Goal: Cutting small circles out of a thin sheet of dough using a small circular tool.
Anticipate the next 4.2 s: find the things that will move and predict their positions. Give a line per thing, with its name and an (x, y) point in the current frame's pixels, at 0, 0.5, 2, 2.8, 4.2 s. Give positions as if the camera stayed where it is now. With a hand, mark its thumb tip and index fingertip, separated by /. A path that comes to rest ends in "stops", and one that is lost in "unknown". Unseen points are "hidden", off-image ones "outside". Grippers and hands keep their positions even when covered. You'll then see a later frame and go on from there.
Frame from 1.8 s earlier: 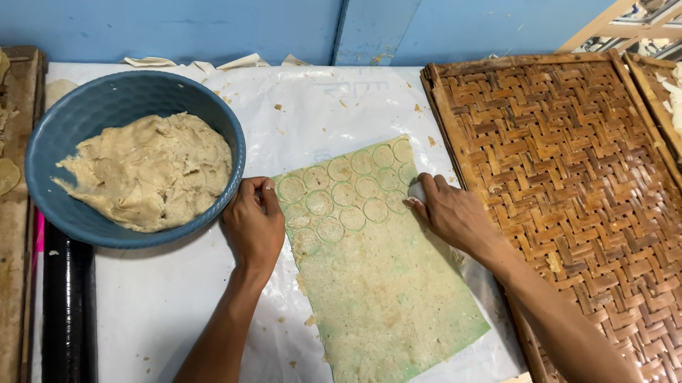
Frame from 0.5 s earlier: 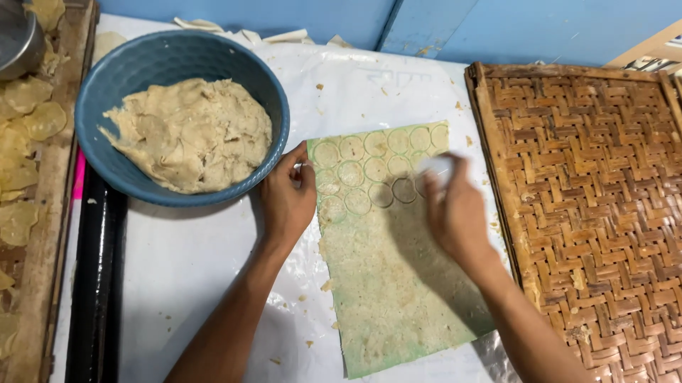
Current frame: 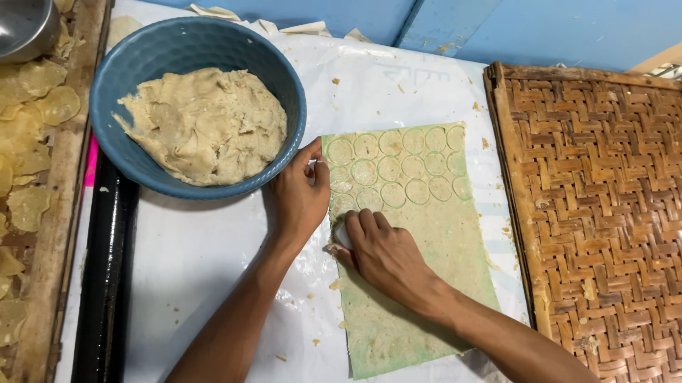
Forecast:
small translucent white round cutter: (342, 233) (344, 235) (408, 223) (396, 216) (419, 214)
left hand: (322, 165)/(322, 144) (320, 167)/(322, 145) (321, 159)/(324, 157) (323, 159)/(325, 157) (319, 159)/(322, 163)
right hand: (340, 246)/(352, 219) (340, 248)/(348, 220) (402, 232)/(413, 210) (391, 226)/(404, 203) (418, 221)/(426, 203)

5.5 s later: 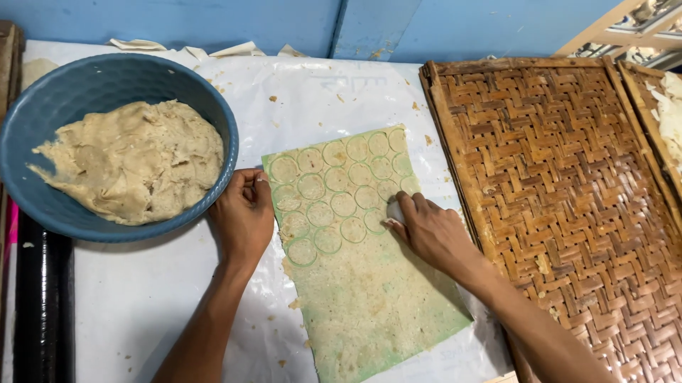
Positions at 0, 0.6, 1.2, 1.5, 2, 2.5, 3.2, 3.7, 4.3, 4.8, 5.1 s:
small translucent white round cutter: (395, 212) (423, 208) (442, 301) (440, 373) (444, 318) (319, 253) (344, 247) (352, 242) (345, 240) (379, 236) (363, 230)
green plastic sheet with thin dough: (360, 251) (363, 252) (359, 250) (363, 250) (364, 223) (362, 220) (368, 223) (370, 220) (370, 221) (358, 222) (357, 221)
left hand: (264, 180)/(265, 181) (264, 181)/(265, 182) (259, 181)/(264, 178) (261, 180)/(266, 178) (270, 180)/(263, 164) (271, 176)/(261, 158) (261, 180)/(261, 165) (267, 181)/(267, 172) (269, 182)/(267, 170) (263, 177)/(258, 162) (263, 177)/(256, 161)
right hand: (393, 219)/(399, 200) (421, 216)/(430, 199) (445, 303)/(442, 287) (433, 378)/(428, 372) (439, 321)/(439, 304) (315, 264)/(324, 238) (346, 262)/(346, 232) (353, 255)/(351, 227) (347, 253)/(350, 226) (377, 247)/(379, 222) (358, 239)/(362, 214)

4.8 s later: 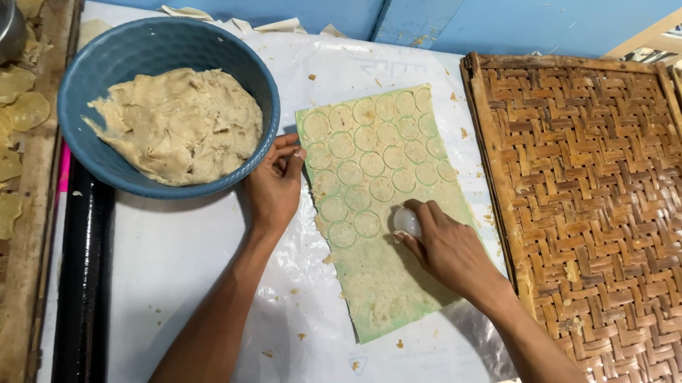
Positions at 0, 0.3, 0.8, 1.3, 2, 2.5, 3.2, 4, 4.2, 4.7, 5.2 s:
small translucent white round cutter: (407, 221) (391, 214) (387, 213) (420, 202) (407, 202) (434, 198) (427, 194) (456, 195) (453, 193) (451, 195) (456, 358)
right hand: (404, 232)/(408, 208) (386, 222)/(392, 198) (384, 225)/(393, 199) (416, 212)/(424, 193) (402, 209)/(416, 197) (427, 203)/(437, 191) (424, 202)/(437, 190) (455, 207)/(463, 187) (455, 202)/(460, 182) (450, 201)/(458, 191) (462, 358)/(444, 345)

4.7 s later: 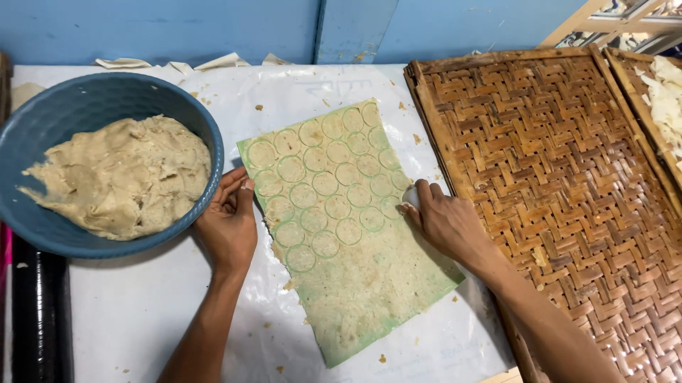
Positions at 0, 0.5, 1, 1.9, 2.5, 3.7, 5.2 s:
small translucent white round cutter: (411, 198) (437, 362) (427, 356) (300, 276) (352, 262) (361, 252) (392, 242)
left hand: (249, 179)/(242, 165) (244, 186)/(244, 169) (252, 192)/(241, 161) (248, 191)/(240, 162) (252, 192)/(243, 161) (253, 194)/(248, 165) (258, 193)/(241, 160)
right hand: (411, 205)/(419, 193) (441, 362)/(426, 349) (433, 357)/(421, 340) (299, 289)/(307, 254) (344, 275)/(355, 242) (354, 258)/(367, 236) (387, 252)/(396, 229)

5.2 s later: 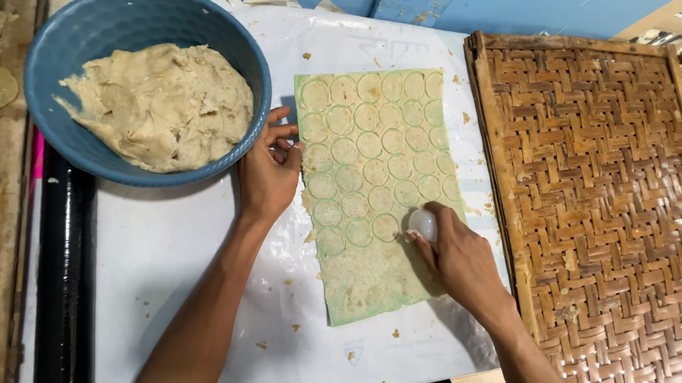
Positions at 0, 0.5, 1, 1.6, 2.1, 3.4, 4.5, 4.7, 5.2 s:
small translucent white round cutter: (423, 224) (409, 221) (421, 221) (437, 215) (430, 215) (483, 275) (354, 239) (347, 238) (340, 238)
green plastic sheet with thin dough: (384, 195) (384, 196) (383, 198) (382, 194) (381, 194) (377, 196) (385, 159) stops
right hand: (417, 234)/(429, 212) (404, 228)/(418, 209) (417, 227)/(424, 209) (433, 223)/(441, 200) (427, 220)/(439, 202) (483, 278)/(481, 263) (348, 253)/(363, 218) (344, 251)/(355, 217) (334, 248)/(354, 218)

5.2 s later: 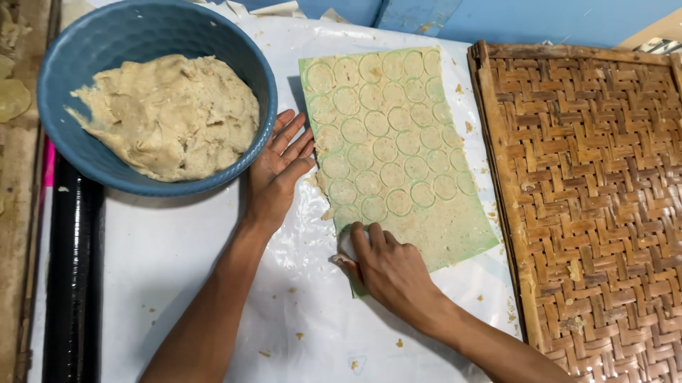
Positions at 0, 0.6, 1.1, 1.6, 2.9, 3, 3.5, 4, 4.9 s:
small translucent white round cutter: (347, 245) (409, 240) (394, 241) (381, 236) (393, 224) (393, 225) (430, 224) (413, 215) (444, 212)
green plastic sheet with thin dough: (393, 167) (392, 173) (395, 168) (393, 172) (381, 164) stops
left hand: (306, 165)/(292, 112) (312, 155)/(290, 114) (313, 151)/(294, 114) (311, 147)/(298, 118) (303, 133)/(288, 115) stops
right hand: (341, 255)/(362, 225) (399, 248)/(418, 224) (385, 254)/(395, 221) (379, 248)/(388, 221) (394, 235)/(402, 213) (391, 237)/(400, 211) (426, 235)/(432, 210) (411, 225)/(423, 207) (442, 223)/(445, 197)

